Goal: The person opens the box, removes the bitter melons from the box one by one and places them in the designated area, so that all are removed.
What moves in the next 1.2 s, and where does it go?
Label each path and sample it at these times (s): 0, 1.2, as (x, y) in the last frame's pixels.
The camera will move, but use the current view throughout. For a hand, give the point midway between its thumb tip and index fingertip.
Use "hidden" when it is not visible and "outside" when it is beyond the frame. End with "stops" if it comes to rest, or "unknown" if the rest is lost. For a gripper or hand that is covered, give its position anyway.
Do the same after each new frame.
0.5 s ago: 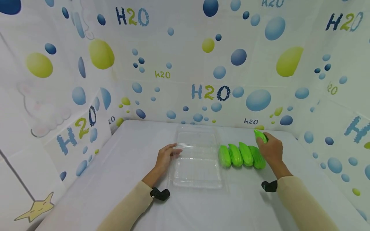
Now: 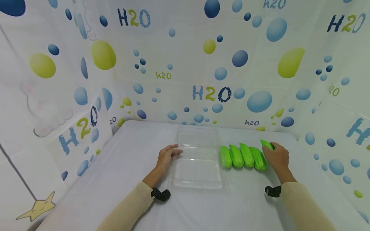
green bitter melon: (268, 147) (268, 157)

